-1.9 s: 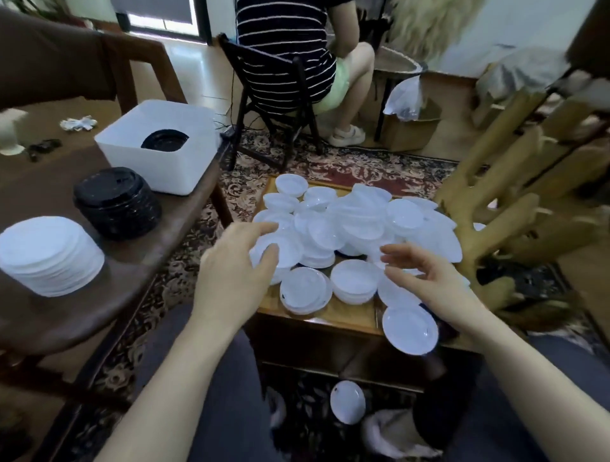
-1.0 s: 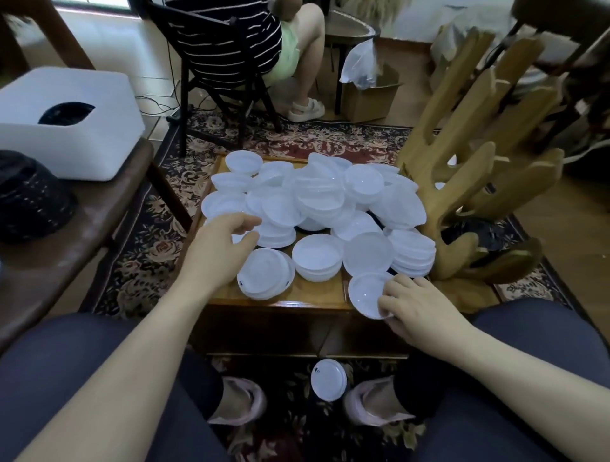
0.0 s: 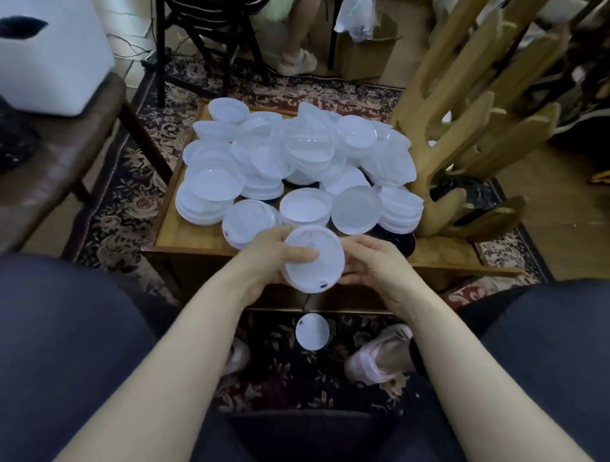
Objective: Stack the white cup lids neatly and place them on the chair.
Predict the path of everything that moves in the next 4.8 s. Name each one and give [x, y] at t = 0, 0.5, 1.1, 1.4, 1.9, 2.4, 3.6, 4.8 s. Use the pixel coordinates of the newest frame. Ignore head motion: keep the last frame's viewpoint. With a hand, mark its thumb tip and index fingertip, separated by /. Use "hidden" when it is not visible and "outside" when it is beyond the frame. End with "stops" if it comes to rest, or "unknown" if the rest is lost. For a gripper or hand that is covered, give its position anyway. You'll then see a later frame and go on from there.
stack of white cup lids: [313, 258] [288, 335] [273, 333] [278, 320] [308, 297] [298, 177] [309, 168] [330, 176]
white cup lid: [313, 331] [313, 331] [310, 327] [314, 333] [338, 316] [348, 192] [354, 150] [337, 167]
left hand: [314, 253]/[316, 240] [290, 335]/[282, 325] [273, 334]/[269, 328] [278, 321]/[274, 314] [304, 289]/[304, 292] [292, 164]/[296, 165] [304, 139]/[313, 145] [309, 163]/[317, 171]
right hand: [339, 241]/[330, 247] [330, 336]/[321, 329] [324, 336]/[322, 325] [327, 333]/[321, 332] [347, 294]/[333, 297] [350, 208]/[347, 193] [356, 150]/[338, 144] [340, 159]/[337, 146]

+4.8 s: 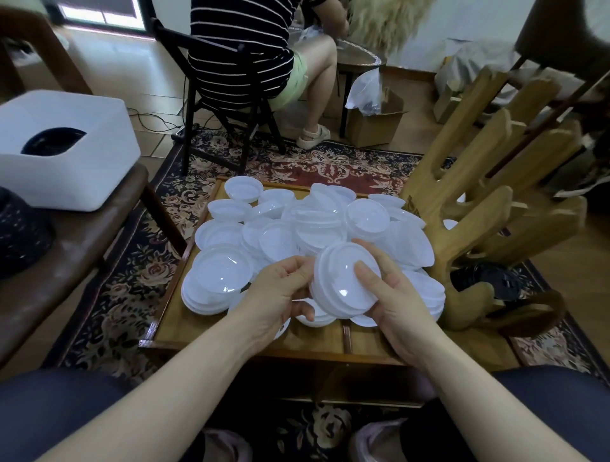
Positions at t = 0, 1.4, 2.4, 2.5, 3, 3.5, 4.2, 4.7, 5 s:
stack of white cup lids: [341, 280] [340, 283] [316, 273] [316, 272] [328, 278] [332, 284] [337, 275] stops
white cup lid: [367, 217] [367, 217] [365, 218] [368, 216] [339, 272] [335, 280] [344, 268] [349, 260] [344, 267]
left hand: [319, 261]/[328, 270] [328, 270]/[333, 271] [306, 264]/[310, 247] [304, 264]/[310, 247] [303, 260]/[322, 253] [323, 274]/[329, 256] [314, 264]/[331, 250] [312, 264]/[326, 245] [313, 260]/[332, 247]
right hand: [352, 260]/[349, 242] [345, 278]/[348, 253] [356, 236]/[370, 192] [357, 232]/[372, 189] [322, 298]/[337, 238] [316, 310]/[335, 247] [320, 292]/[347, 234] [347, 271]/[348, 239] [332, 290]/[342, 240]

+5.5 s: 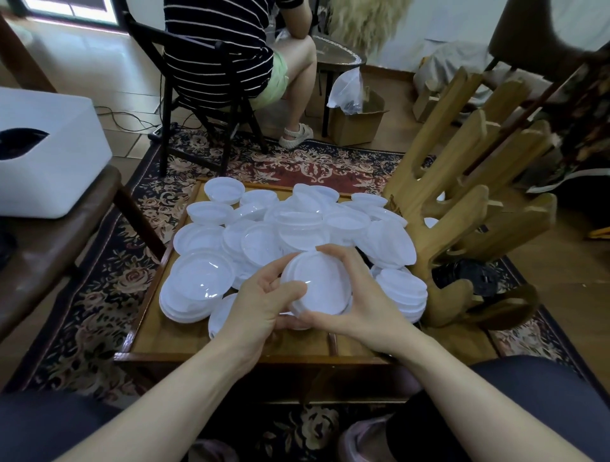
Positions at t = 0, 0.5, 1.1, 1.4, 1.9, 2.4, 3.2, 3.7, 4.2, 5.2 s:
stack of white cup lids: [315, 286] [314, 282] [303, 278] [300, 274] [300, 275] [305, 290] [316, 283] [309, 284] [287, 271] [307, 289]
white cup lid: [347, 221] [347, 221] [347, 221] [350, 212] [322, 253] [328, 278] [320, 279] hidden hidden hidden
white cup lid: [342, 303] [342, 303] [342, 303] [342, 303] [342, 303] [342, 303] [342, 303] [342, 303] [342, 303] [332, 277]
left hand: [310, 286]/[310, 257] [311, 282]/[306, 252] [292, 270]/[293, 251] [290, 269]/[286, 246] [293, 259]/[285, 230] [299, 259]/[306, 247] [306, 274]/[305, 244] [309, 275]/[298, 246] [275, 256]/[269, 235] [315, 274]/[300, 249]
right hand: [298, 317]/[317, 249] [302, 310]/[313, 246] [354, 228]/[353, 226] [370, 214]/[367, 218] [343, 280]/[333, 260] [326, 309]/[325, 244] [304, 308]/[321, 246] [317, 305]/[329, 244] [353, 294]/[354, 257] [334, 271]/[331, 262]

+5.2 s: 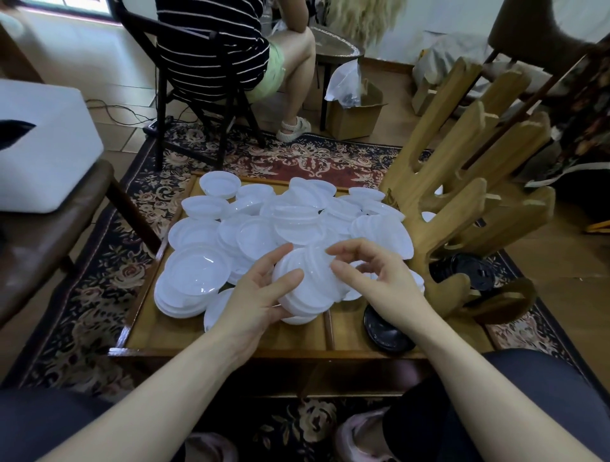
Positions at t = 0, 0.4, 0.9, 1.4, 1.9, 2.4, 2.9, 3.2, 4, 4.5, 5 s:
stack of white cup lids: [302, 284] [313, 286] [316, 278] [314, 283] [318, 285] [317, 282] [314, 279] [311, 279] [306, 275] [302, 292] [314, 289]
white cup lid: [389, 235] [389, 235] [389, 235] [389, 235] [389, 235] [389, 235] [384, 238] [383, 236] [330, 243] [325, 274] [331, 271]
left hand: [310, 269]/[296, 244] [300, 272]/[304, 245] [290, 260]/[305, 242] [304, 278]/[301, 248] [303, 262]/[308, 251] [309, 277]/[308, 246] [308, 283]/[305, 242] [312, 285]/[302, 240] [306, 261]/[295, 236] [297, 269]/[299, 246] [302, 256]/[312, 254]
right hand: [330, 266]/[327, 257] [321, 274]/[317, 236] [311, 295]/[320, 236] [302, 315]/[315, 246] [314, 324]/[316, 249] [305, 314]/[316, 244] [372, 225]/[385, 204] [386, 244]/[393, 237] [355, 260]/[344, 253] [329, 310]/[342, 229] [309, 292]/[333, 237]

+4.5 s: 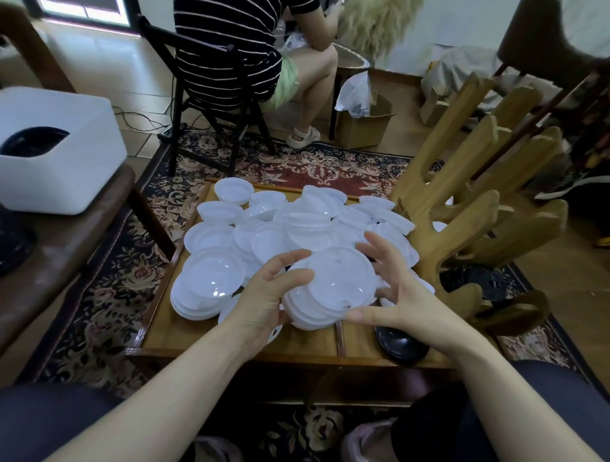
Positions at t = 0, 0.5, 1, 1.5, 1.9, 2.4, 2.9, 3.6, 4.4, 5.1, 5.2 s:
stack of white cup lids: [316, 297] [328, 295] [330, 295] [328, 292] [329, 292] [330, 291] [320, 289] [322, 290] [317, 294] [327, 294] [328, 295]
white cup lid: [414, 287] [414, 287] [414, 287] [414, 287] [414, 287] [414, 287] [404, 290] [405, 278] [342, 284] [338, 288] [338, 288]
left hand: [313, 274]/[314, 252] [319, 262]/[326, 260] [321, 279]/[322, 261] [320, 276]/[316, 261] [315, 283]/[318, 261] [318, 288]/[318, 255] [310, 285]/[311, 253] [320, 289]/[311, 254] [318, 279]/[312, 258] [322, 284]/[317, 260] [321, 284]/[316, 259]
right hand: [344, 315]/[357, 236] [324, 297]/[347, 244] [312, 302]/[344, 263] [315, 315]/[340, 262] [322, 315]/[332, 258] [348, 291]/[355, 255] [390, 294]/[402, 276] [390, 283]/[402, 265] [320, 312]/[330, 252] [321, 314]/[324, 260] [320, 316]/[324, 260]

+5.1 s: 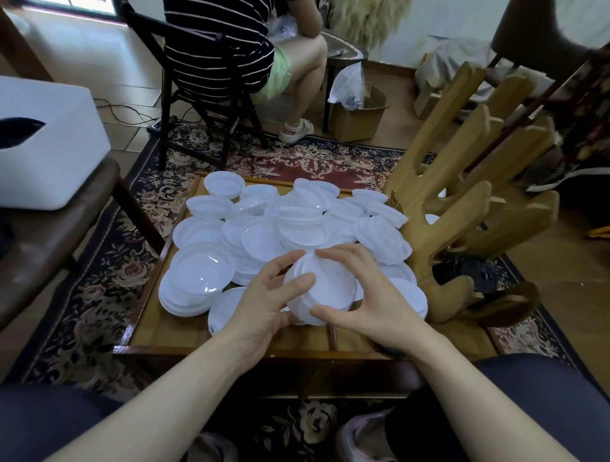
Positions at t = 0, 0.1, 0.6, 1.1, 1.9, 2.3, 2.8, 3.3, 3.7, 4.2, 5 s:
white cup lid: [407, 298] [407, 298] [407, 298] [407, 298] [397, 301] [398, 279] [337, 275] [328, 278] [322, 278] [328, 281] hidden
white cup lid: hidden hidden hidden hidden hidden [409, 304] [409, 304] [409, 304] [409, 304] [404, 292] [399, 282]
left hand: [313, 278]/[308, 254] [312, 278]/[307, 253] [308, 264]/[308, 243] [295, 261]/[309, 245] [300, 274]/[301, 249] [304, 275]/[301, 250] [303, 267]/[309, 243] [303, 263]/[312, 249] [310, 273]/[308, 246] [313, 280]/[312, 246] [301, 269]/[298, 240]
right hand: [312, 309]/[314, 254] [310, 311]/[315, 254] [309, 307]/[323, 240] [307, 313]/[334, 252] [385, 312]/[389, 264] [382, 291]/[391, 243] [322, 292]/[330, 242] [315, 305]/[319, 244] [308, 303]/[318, 244] [326, 311]/[329, 242] [382, 301]/[392, 248]

